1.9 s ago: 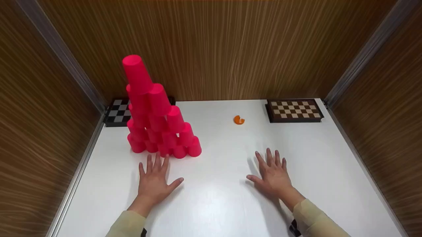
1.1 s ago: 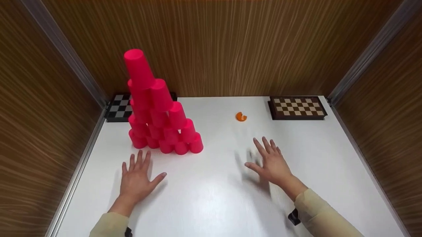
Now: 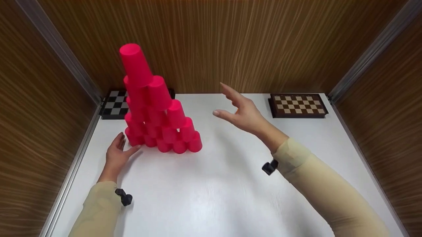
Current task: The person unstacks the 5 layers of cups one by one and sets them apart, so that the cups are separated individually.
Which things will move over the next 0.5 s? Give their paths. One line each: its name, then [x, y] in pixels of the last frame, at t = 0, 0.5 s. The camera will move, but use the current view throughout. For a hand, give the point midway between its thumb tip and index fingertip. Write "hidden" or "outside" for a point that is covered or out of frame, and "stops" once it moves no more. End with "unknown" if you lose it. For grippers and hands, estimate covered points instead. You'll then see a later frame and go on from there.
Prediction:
right hand: [220, 97] [190, 70]

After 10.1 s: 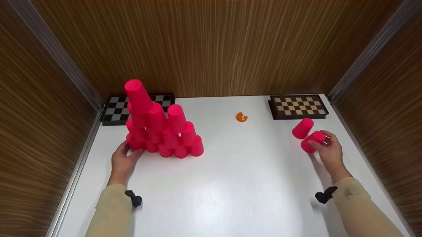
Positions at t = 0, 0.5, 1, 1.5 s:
right hand: [319, 133] [318, 133] [322, 128] [316, 100]

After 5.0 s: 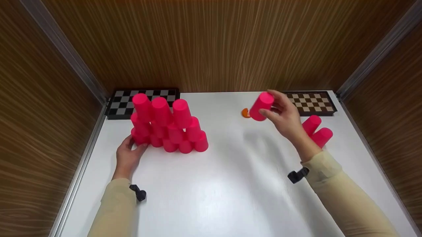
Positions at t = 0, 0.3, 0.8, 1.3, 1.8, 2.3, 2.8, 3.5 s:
pink plastic cup: [262, 106] [277, 120] [299, 137] [316, 152] [328, 153] [329, 152] [324, 153] [324, 153]
right hand: [267, 99] [283, 112] [307, 129] [324, 143] [335, 146] [336, 145] [341, 136] [304, 93]

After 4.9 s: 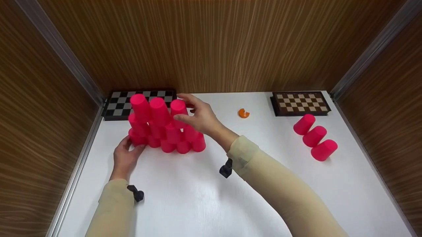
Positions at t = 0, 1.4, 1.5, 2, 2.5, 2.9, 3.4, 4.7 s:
pink plastic cup: [179, 114] [254, 107] [262, 109] [282, 120] stops
right hand: [180, 105] [258, 98] [267, 101] [287, 112] [287, 116] [289, 117] [290, 115] [204, 81]

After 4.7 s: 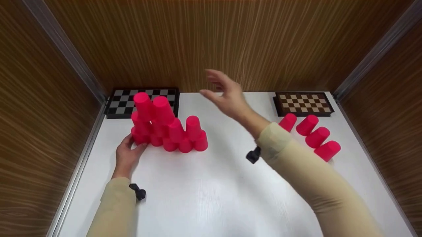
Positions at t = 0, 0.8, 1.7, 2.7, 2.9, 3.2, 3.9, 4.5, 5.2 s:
pink plastic cup: [164, 111] [163, 110] [187, 95] [277, 124] [283, 128] [289, 134] [294, 136] stops
right hand: [207, 80] [164, 99] [191, 87] [284, 116] [290, 120] [296, 125] [300, 128] [300, 129] [303, 125]

